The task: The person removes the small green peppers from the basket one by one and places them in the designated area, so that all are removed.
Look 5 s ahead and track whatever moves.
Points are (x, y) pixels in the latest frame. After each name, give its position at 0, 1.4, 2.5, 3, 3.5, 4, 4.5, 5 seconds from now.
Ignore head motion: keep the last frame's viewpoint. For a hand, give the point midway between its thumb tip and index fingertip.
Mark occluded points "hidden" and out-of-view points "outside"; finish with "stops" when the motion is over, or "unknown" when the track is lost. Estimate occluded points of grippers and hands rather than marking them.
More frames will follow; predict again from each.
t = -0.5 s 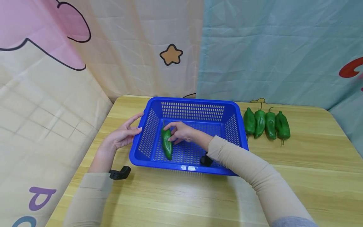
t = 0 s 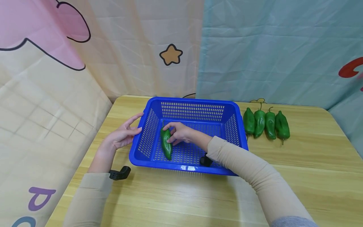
green pepper: (166, 144) (165, 139) (175, 129) (186, 126) (200, 122) (219, 118) (234, 115) (251, 113)
right hand: (163, 138) (164, 132) (175, 122) (186, 118) (202, 114) (221, 110) (239, 107) (256, 105)

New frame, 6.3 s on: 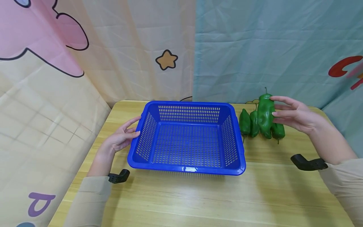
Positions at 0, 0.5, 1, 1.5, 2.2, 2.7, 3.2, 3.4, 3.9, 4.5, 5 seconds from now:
green pepper: (265, 115) (272, 117) (277, 121) (282, 125) (289, 132) (293, 136) (295, 136) (294, 136) (293, 135) (291, 131) (291, 128)
right hand: (274, 106) (282, 108) (288, 115) (292, 120) (300, 128) (303, 132) (305, 133) (304, 133) (301, 132) (298, 128) (297, 123)

